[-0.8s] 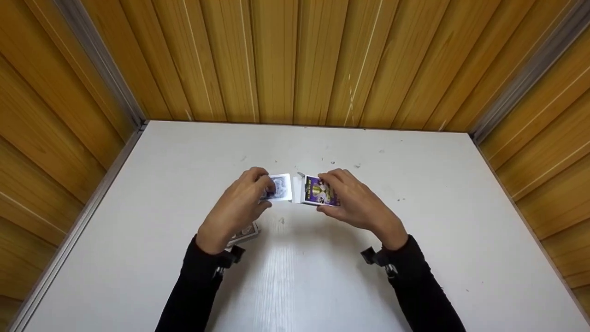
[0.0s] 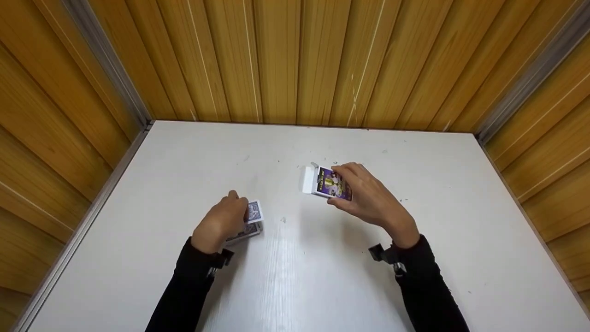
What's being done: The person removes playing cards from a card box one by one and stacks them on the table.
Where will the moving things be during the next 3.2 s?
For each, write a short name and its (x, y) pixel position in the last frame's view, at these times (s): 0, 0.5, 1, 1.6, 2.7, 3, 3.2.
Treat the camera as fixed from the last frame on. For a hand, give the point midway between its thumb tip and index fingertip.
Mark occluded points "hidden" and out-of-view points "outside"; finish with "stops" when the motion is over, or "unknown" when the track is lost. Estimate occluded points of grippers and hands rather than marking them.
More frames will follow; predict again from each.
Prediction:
left hand: (247, 224) (243, 228) (245, 228) (256, 227) (255, 228) (267, 205) (287, 195)

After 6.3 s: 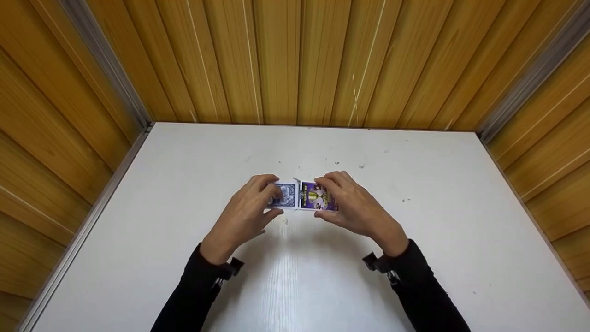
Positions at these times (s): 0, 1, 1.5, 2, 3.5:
purple card box: (317, 196) (326, 188) (324, 190) (324, 190) (313, 199)
blue-backed playing card: (282, 195) (252, 220) (250, 222) (253, 224) hidden
left hand: (284, 208) (253, 233) (251, 232) (250, 233) (286, 201)

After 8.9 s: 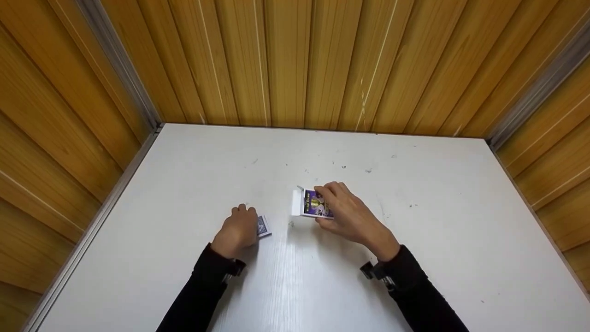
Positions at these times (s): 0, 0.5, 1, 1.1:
purple card box: (318, 204) (314, 206) (310, 210) (308, 212)
left hand: (253, 229) (267, 227) (290, 208) (289, 210)
right hand: (321, 207) (317, 210) (311, 214) (309, 216)

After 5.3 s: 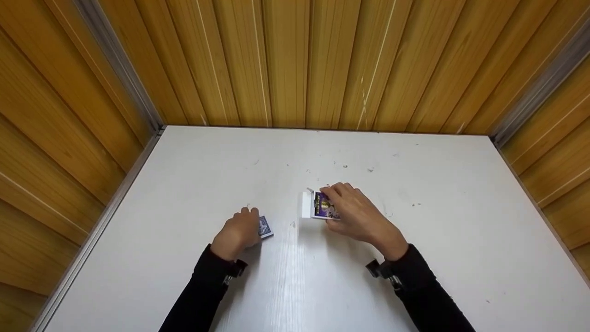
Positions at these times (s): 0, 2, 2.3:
left hand: (261, 234) (271, 220) unknown

